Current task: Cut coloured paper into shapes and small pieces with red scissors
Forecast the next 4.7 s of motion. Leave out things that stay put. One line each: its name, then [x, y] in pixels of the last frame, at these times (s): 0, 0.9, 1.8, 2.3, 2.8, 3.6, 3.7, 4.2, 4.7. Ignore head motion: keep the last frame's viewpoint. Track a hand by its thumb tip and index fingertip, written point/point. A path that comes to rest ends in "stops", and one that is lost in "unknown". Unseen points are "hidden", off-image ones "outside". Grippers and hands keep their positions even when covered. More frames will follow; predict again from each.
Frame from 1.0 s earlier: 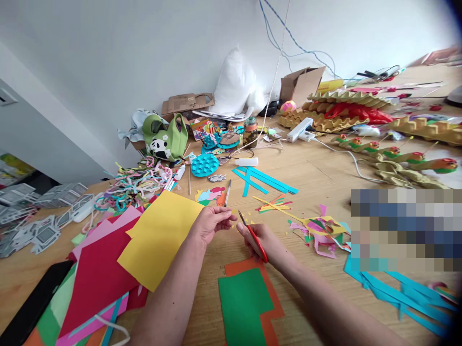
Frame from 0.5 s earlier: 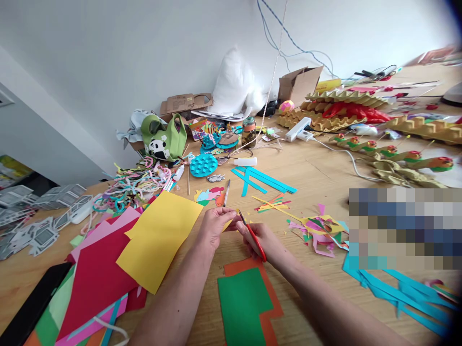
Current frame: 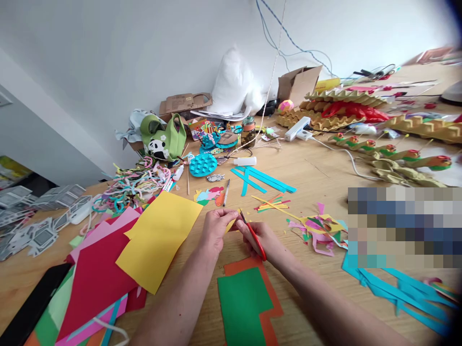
left hand: [241, 213]/[240, 215] [241, 214]/[241, 216] [240, 214]/[241, 216] [242, 214]/[242, 215] [240, 214]/[237, 216] [233, 218]/[230, 218] stops
right hand: [233, 223]/[246, 242] [233, 222]/[247, 241] [233, 223]/[247, 242] [235, 222]/[248, 241] [235, 221]/[250, 241] [231, 228]/[247, 249] [230, 229]/[247, 248] [228, 234]/[249, 250] [229, 234]/[249, 251]

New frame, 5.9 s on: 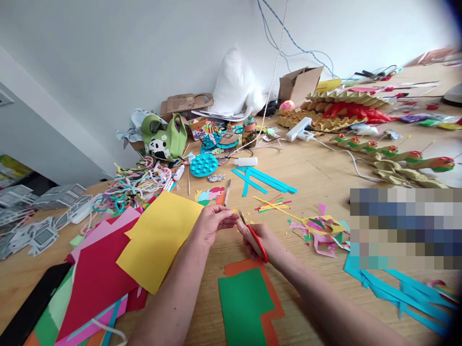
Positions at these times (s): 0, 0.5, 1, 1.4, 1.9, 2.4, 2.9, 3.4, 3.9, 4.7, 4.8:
left hand: [236, 211]/[233, 212] [242, 213]/[241, 214] [242, 214]/[241, 215] [242, 215]/[241, 216] [242, 214]/[242, 215] [242, 214]/[242, 215] [236, 218]/[233, 218] [235, 220]/[233, 220] stops
right hand: [232, 224]/[247, 245] [234, 222]/[247, 241] [234, 222]/[248, 241] [234, 223]/[248, 241] [236, 223]/[250, 241] [236, 221]/[250, 242] [232, 229]/[247, 249] [230, 232]/[248, 250] [230, 232]/[246, 252] stops

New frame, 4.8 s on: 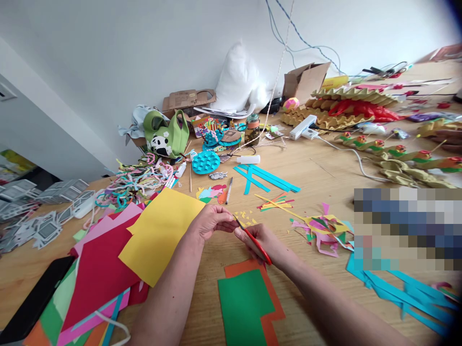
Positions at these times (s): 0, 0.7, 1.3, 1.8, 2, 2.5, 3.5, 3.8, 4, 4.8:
red-handled scissors: [254, 240] [254, 239] [256, 235] stops
small yellow paper piece: [235, 218] [234, 217] [237, 211] [242, 208] stops
left hand: [236, 218]/[233, 219] [233, 216]/[232, 218] [236, 210]/[233, 210] [245, 210]/[244, 212] [244, 212]/[243, 213] [245, 213]/[242, 214] [245, 213]/[242, 214] [245, 213]/[242, 214] [245, 213]/[242, 213] [240, 210]/[237, 211]
right hand: [232, 233]/[252, 250] [232, 232]/[253, 248] [235, 223]/[249, 244] stops

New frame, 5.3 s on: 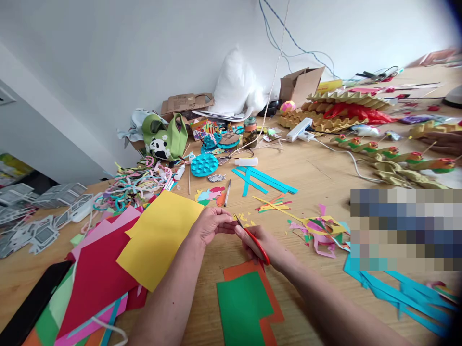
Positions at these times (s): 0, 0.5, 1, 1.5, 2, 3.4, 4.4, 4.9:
small yellow paper piece: [235, 219] [234, 220] [233, 220] [233, 221] [233, 219] [241, 212] stops
left hand: [235, 219]/[232, 217] [234, 220]/[231, 219] [234, 221]/[231, 220] [234, 221]/[231, 220] [233, 218]/[231, 219] [243, 213]/[242, 214] stops

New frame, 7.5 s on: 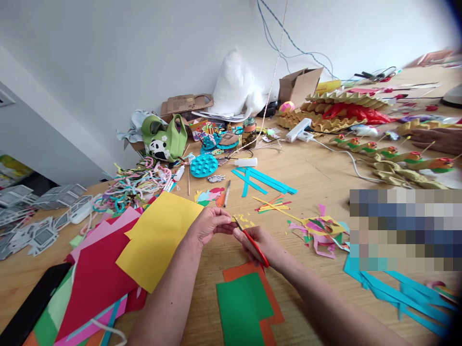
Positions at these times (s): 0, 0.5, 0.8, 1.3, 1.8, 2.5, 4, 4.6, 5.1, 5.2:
small yellow paper piece: [233, 220] [233, 220] [233, 220] [233, 220] [236, 213] [241, 213] [239, 214] stops
left hand: [234, 221]/[231, 219] [233, 221]/[231, 219] [234, 221]/[231, 220] [233, 219]/[231, 220] [237, 211]/[233, 212] [243, 214]/[240, 216] [238, 212]/[235, 212] [236, 212]/[233, 213] [239, 216]/[235, 217] [239, 215]/[235, 216]
right hand: [230, 234]/[248, 252] [230, 234]/[249, 252] [231, 234]/[249, 251] [231, 234]/[251, 251] [234, 224]/[247, 245] [234, 222]/[248, 242] [235, 222]/[251, 244] [234, 224]/[247, 247] stops

